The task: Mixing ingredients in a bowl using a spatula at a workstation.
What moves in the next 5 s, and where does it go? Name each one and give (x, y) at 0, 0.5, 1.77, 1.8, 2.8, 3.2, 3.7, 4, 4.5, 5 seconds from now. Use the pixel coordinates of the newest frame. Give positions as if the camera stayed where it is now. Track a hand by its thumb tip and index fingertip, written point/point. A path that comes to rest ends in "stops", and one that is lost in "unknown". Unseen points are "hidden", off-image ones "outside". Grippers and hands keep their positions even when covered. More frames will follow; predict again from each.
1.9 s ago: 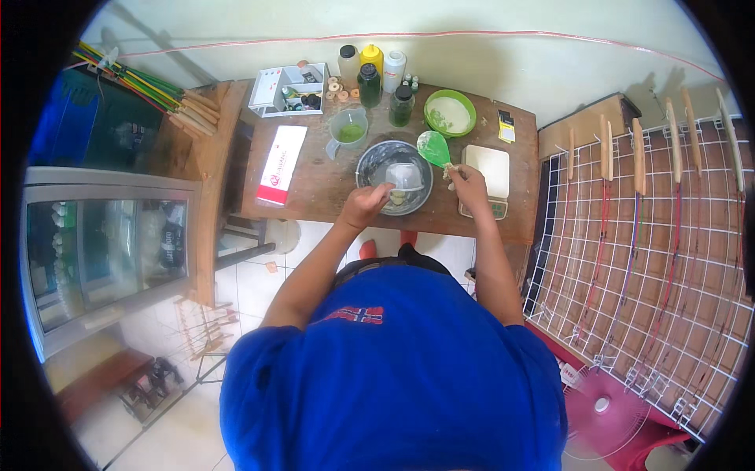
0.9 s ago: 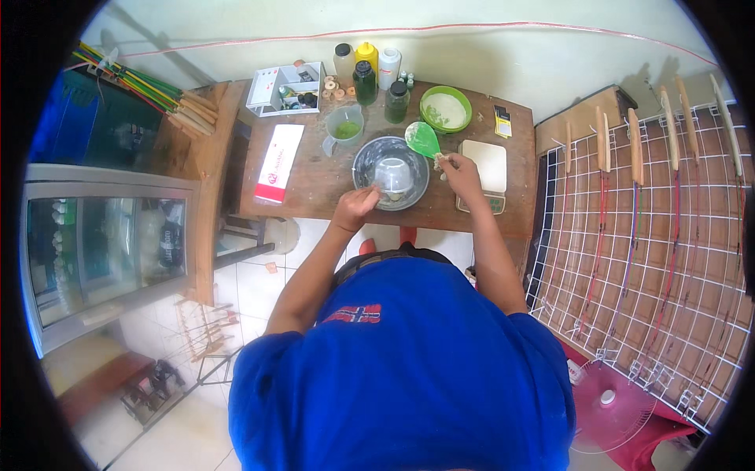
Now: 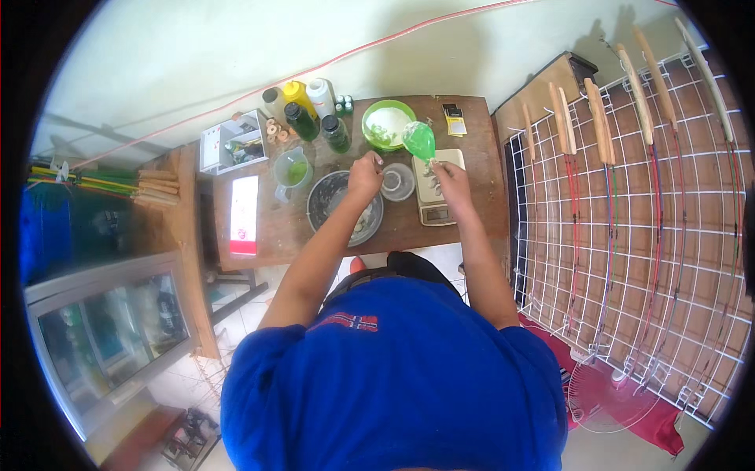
green plastic spatula: (421, 144) (407, 147) (363, 206) (365, 210) (370, 218) (375, 205) (377, 204) (373, 213) (371, 214) (370, 220)
gray mixing bowl: (343, 208) (343, 208) (351, 214) (351, 215) (359, 217) stops
left hand: (379, 172)/(379, 163) (377, 164)/(374, 156) (328, 206)/(324, 182) (328, 206)/(325, 182) (337, 206)/(339, 181) (338, 204)/(341, 179) (337, 202)/(340, 177) (341, 203)/(344, 178) (340, 204)/(342, 179) (337, 209)/(338, 184)
right hand: (433, 164)/(430, 172) (420, 166)/(419, 175) (383, 207)/(388, 203) (384, 209)/(388, 207) (385, 215)/(391, 207) (390, 210)/(396, 203) (391, 208)/(402, 203) (394, 204)/(395, 205) (389, 212)/(391, 211) (385, 218)/(390, 213)

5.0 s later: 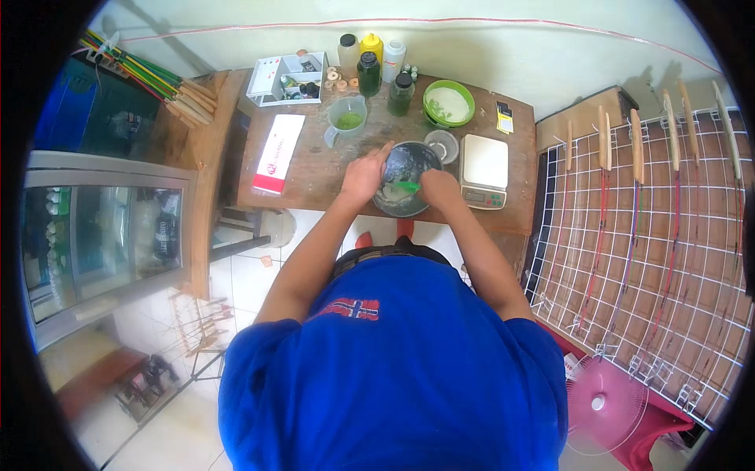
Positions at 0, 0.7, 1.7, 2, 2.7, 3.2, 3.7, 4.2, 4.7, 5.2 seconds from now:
left hand: (382, 166)/(391, 142) (377, 169)/(385, 147) (374, 168)/(381, 148) (378, 168)/(385, 147) (380, 170)/(388, 149) (380, 166)/(384, 145) (378, 166)/(384, 145) (379, 169)/(386, 147) (385, 170)/(395, 147) (392, 171)/(403, 151)
right hand: (424, 189)/(429, 185) (415, 192)/(420, 189) (423, 187)/(424, 186) (425, 185)/(430, 184) (424, 194)/(430, 189) (426, 197)/(431, 194) (424, 198)/(430, 193) (420, 190)/(431, 187) (420, 195)/(428, 189) (432, 196)/(444, 190)

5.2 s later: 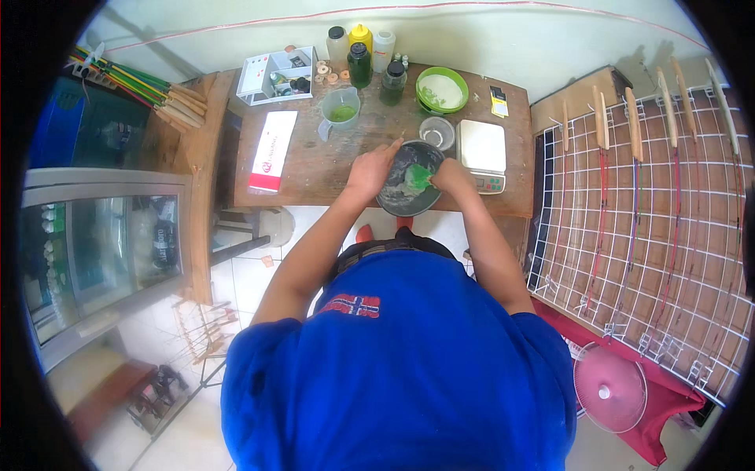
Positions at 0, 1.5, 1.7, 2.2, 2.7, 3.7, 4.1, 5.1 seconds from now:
green plastic spatula: (419, 177) (416, 177) (418, 176) (408, 192) (414, 178) (416, 183) (415, 190) (408, 182)
right hand: (431, 184)/(442, 177) (434, 185)/(438, 184) (432, 189)/(437, 186) (427, 193)/(431, 189) (426, 192)/(432, 186) (429, 190)/(438, 182) (432, 188)/(439, 180) (419, 189)/(428, 183)

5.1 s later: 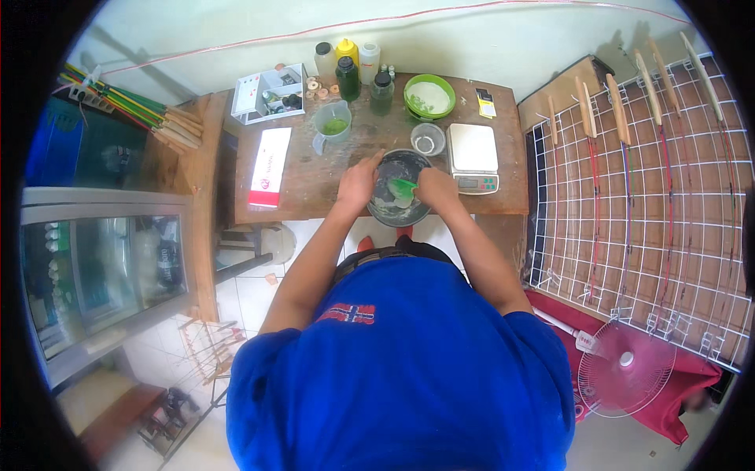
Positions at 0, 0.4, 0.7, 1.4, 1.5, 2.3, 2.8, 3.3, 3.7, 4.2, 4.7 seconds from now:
green plastic spatula: (403, 188) (388, 200) (413, 173) (409, 184) (409, 180) (395, 193) (397, 194) (406, 190) (408, 190) (407, 188) (402, 194)
lump of pale dough: (400, 200) (386, 207) (406, 191) (397, 198) (398, 197) (385, 200) (393, 203) (397, 197) (396, 202) (401, 199) (397, 205)
right hand: (415, 195)/(423, 189) (411, 200)/(416, 194) (433, 180)/(431, 184) (421, 190)/(425, 190) (425, 186)/(426, 188) (411, 197)/(418, 193) (415, 192)/(417, 188) (424, 181)/(424, 182) (423, 188)/(428, 187) stops

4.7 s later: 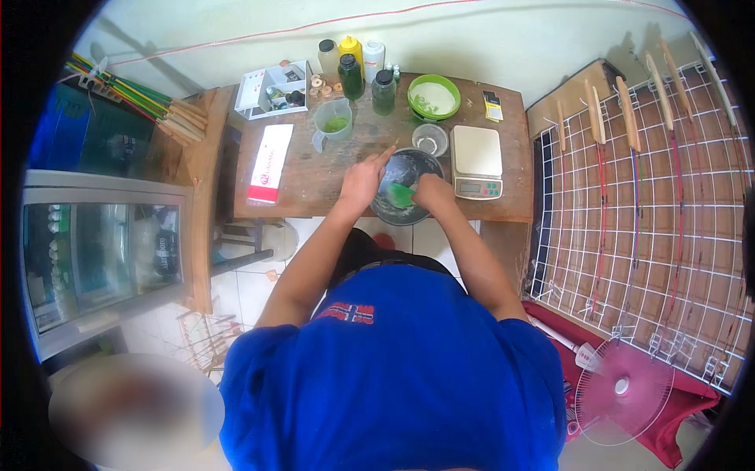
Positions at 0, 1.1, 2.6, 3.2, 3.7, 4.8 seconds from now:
green plastic spatula: (401, 195) (402, 181) (395, 147) stops
lump of pale dough: (398, 207) (400, 206) (401, 189) (405, 184) (403, 186) (418, 177)
left hand: (382, 171)/(393, 147) (375, 169)/(381, 147) (375, 174)/(378, 153) (373, 174)/(375, 154) stops
right hand: (421, 194)/(423, 189) (416, 186)/(423, 179) (403, 171)/(389, 182) (397, 176)/(396, 188) (410, 168)/(396, 176) (421, 161)/(404, 172)

